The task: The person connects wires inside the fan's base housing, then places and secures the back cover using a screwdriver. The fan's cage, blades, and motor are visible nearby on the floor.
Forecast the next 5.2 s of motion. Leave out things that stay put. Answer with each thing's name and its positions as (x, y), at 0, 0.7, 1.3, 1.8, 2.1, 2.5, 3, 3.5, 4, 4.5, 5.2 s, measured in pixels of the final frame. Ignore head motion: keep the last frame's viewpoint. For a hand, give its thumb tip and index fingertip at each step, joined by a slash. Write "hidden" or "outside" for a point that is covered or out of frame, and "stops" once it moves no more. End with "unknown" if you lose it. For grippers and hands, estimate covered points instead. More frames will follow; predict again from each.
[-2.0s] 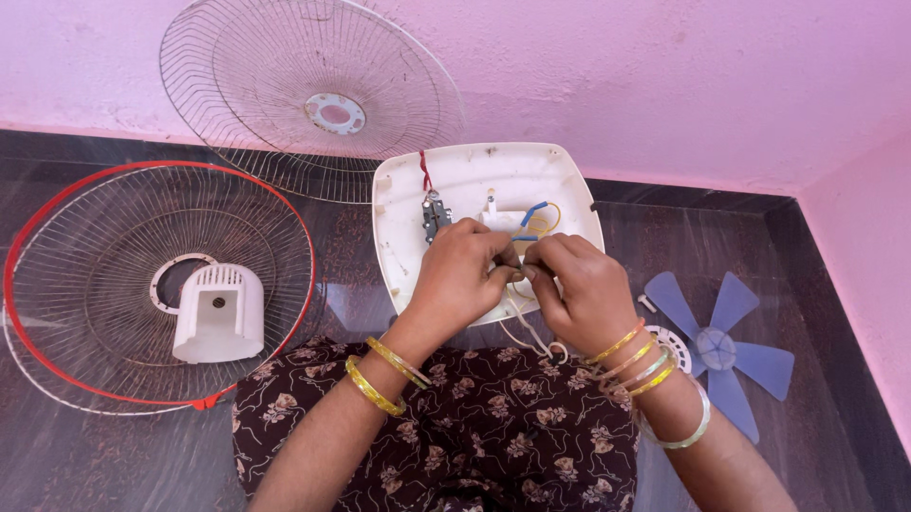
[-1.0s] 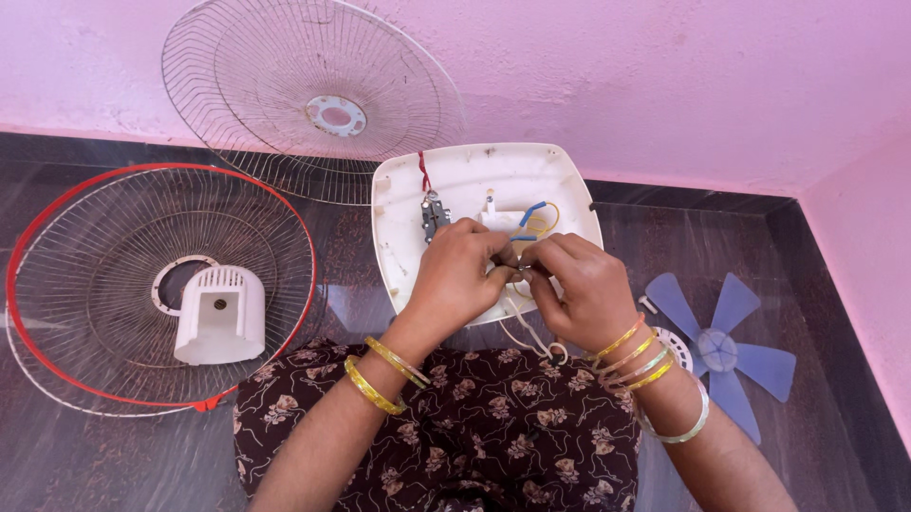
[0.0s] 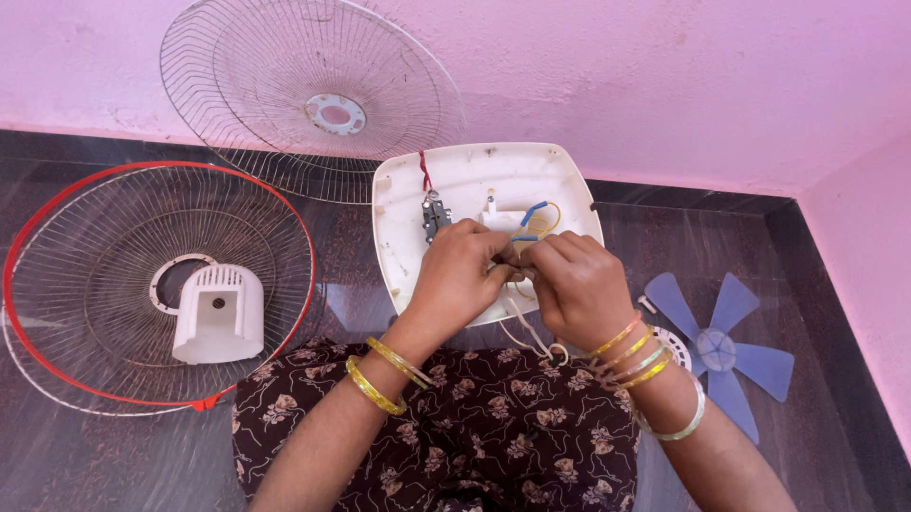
white power cord: (522, 316) (522, 316) (523, 316) (522, 315) (523, 316) (523, 316) (521, 315) (522, 316) (527, 318) (577, 282) (588, 204)
left hand: (509, 271)/(508, 265) (512, 271)/(509, 268) (513, 269)/(509, 266) (510, 268)/(507, 263) (514, 271)/(509, 266) (507, 267)/(507, 260) (513, 267)/(512, 260) (520, 268)/(513, 256) (521, 266)/(512, 255) (524, 259)/(510, 250) (517, 236)/(505, 228)
right hand: (540, 272)/(533, 263) (532, 272)/(534, 259) (524, 268)/(530, 260) (531, 268)/(527, 259) (534, 269)/(536, 257) (535, 275)/(527, 265) (551, 262)/(551, 242) (551, 347)/(575, 312) (523, 340)/(524, 331) (602, 293)/(600, 286) (599, 202)/(602, 197)

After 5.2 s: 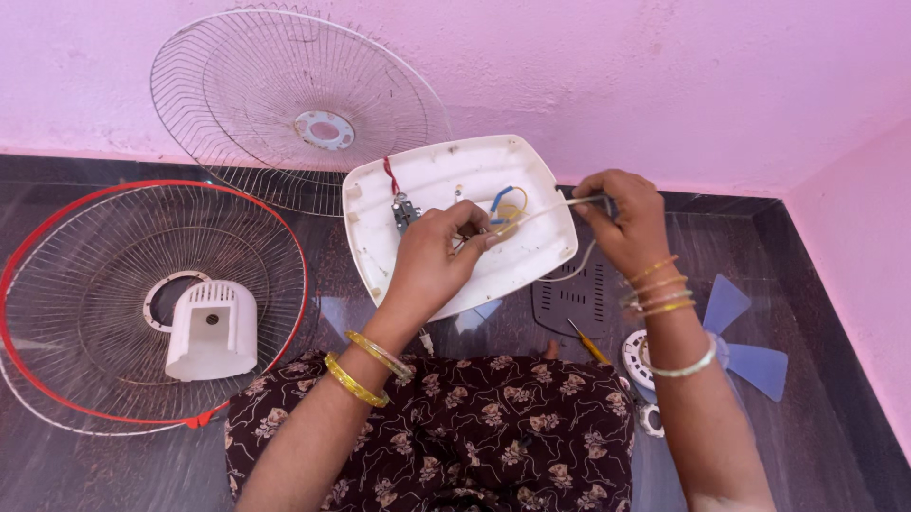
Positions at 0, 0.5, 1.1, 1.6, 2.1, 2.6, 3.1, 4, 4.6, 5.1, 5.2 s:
white power cord: (564, 203) (557, 192) (557, 189) (556, 182) (559, 185) (578, 204) stops
left hand: (495, 238)/(483, 230) (484, 236)/(478, 224) (480, 235)/(474, 220) (490, 242)/(463, 205) (486, 241)/(457, 194) (485, 239)/(460, 189) (459, 222)/(443, 174) (404, 233)/(398, 200) (377, 239)/(387, 192) stops
right hand: (576, 202)/(579, 197) (568, 195)/(558, 176) (571, 199)/(558, 183) (568, 202)/(557, 179) (571, 194)/(566, 164) (530, 224)/(536, 166) (542, 230)/(537, 166) (567, 231)/(546, 167) (558, 231)/(547, 166) stops

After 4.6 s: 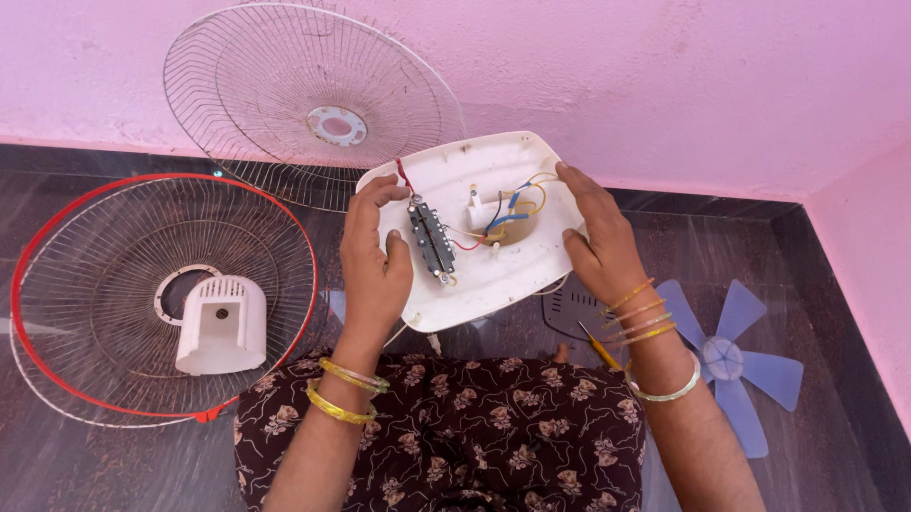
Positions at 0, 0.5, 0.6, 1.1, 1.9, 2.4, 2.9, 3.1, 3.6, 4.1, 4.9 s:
gray vented cover plate: (576, 302) (576, 302) (576, 302) (576, 302) (576, 302) (576, 302) (598, 270) (604, 262) (607, 248) (611, 250) (555, 226)
left hand: (391, 240)/(403, 193) (391, 241)/(403, 192) (392, 241)/(402, 191) (393, 238)/(399, 191) (400, 226)/(397, 189) (405, 221)/(402, 188) (410, 219)/(404, 191) (411, 222)/(405, 193) (409, 219)/(403, 195) (404, 219)/(399, 193) (386, 206)/(402, 190)
right hand: (573, 234)/(564, 168) (566, 236)/(568, 166) (568, 235)/(570, 165) (597, 236)/(608, 171) (630, 263)/(635, 257) (605, 301)/(611, 304) (601, 291)/(592, 299) (609, 284)/(598, 285) (615, 282)/(609, 288) (634, 280)/(630, 280) (543, 319)/(557, 285)

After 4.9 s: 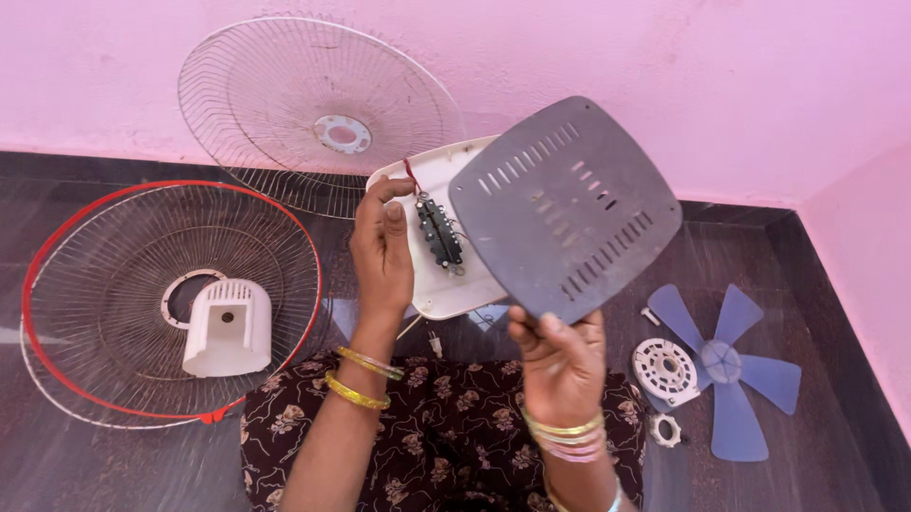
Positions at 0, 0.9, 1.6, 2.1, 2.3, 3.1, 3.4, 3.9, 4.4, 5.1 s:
white fan base housing: (470, 228) (477, 231) (483, 229) (489, 223) (493, 225) (485, 229) (483, 230) (489, 231) stops
gray vented cover plate: (565, 210) (492, 215) (491, 212) (494, 214) (505, 227) (494, 215) (486, 213) (489, 212) (490, 218) (492, 220)
left hand: (394, 204)/(409, 190) (404, 209)/(415, 198) (399, 206)/(410, 191) (390, 200)/(378, 169) (384, 196)/(377, 165) (333, 219)/(318, 166) (342, 213)/(330, 163) (358, 211)/(372, 161) (353, 196)/(375, 174) (400, 217)/(378, 161)
right hand: (547, 316)/(561, 282) (530, 310)/(494, 307) (609, 206)/(601, 174) (595, 196)/(597, 164) (598, 197)/(591, 175) (592, 188)/(588, 168) (584, 189)/(580, 169) (575, 199)/(568, 167) (577, 193)/(573, 168) (581, 216)/(579, 165)

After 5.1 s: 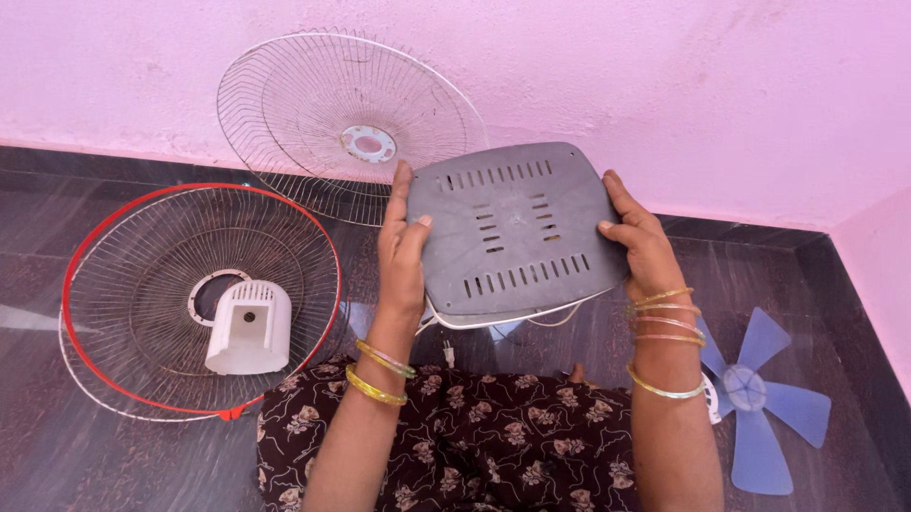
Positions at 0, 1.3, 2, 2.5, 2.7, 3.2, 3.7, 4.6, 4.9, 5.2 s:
gray vented cover plate: (515, 229) (515, 236) (521, 240) (521, 241) (521, 242) (518, 245) (511, 250) (521, 238) (514, 225) (517, 208)
left hand: (425, 223)/(407, 168) (415, 210)/(402, 165) (409, 181)/(417, 157) (402, 210)/(426, 187) (406, 206)/(423, 191) (397, 211)/(419, 192) (408, 262)/(402, 233) (405, 258)/(400, 231) (398, 256)/(398, 229) (396, 252)/(397, 228)
right hand: (604, 229)/(604, 178) (608, 217)/(605, 183) (612, 226)/(605, 178) (606, 227)/(605, 178) (613, 231)/(604, 177) (602, 232)/(604, 173) (600, 227)/(599, 188) (654, 246)/(619, 193) (621, 224)/(615, 184) (598, 179)/(609, 150)

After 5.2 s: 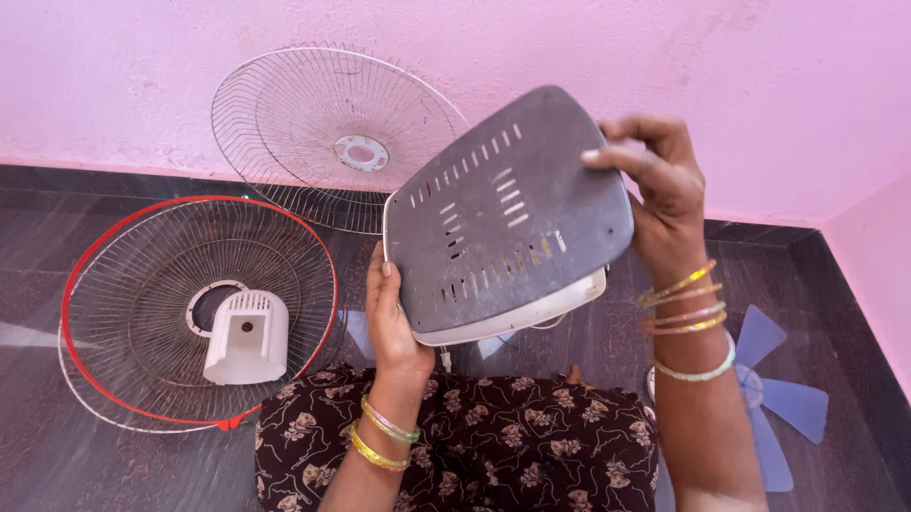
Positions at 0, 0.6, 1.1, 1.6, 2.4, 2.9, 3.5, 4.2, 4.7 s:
gray vented cover plate: (501, 219) (582, 114) (625, 153) (518, 234) (507, 237) (521, 243) (498, 229) (496, 235) (485, 235)
left hand: (387, 265)/(388, 240) (390, 266)/(383, 237) (402, 270)/(387, 241) (404, 272)/(384, 240) (396, 272)/(382, 239) (394, 270)/(380, 237) (383, 268)/(380, 234) (375, 267)/(382, 232) (401, 273)/(374, 227)
right hand: (579, 188)/(587, 159) (726, 79)/(754, 74) (694, 116)/(686, 109) (437, 265)/(435, 233) (591, 173)/(588, 149) (606, 184)/(592, 160) (596, 187)/(589, 160) (585, 204)/(584, 176) (604, 213)/(585, 180)

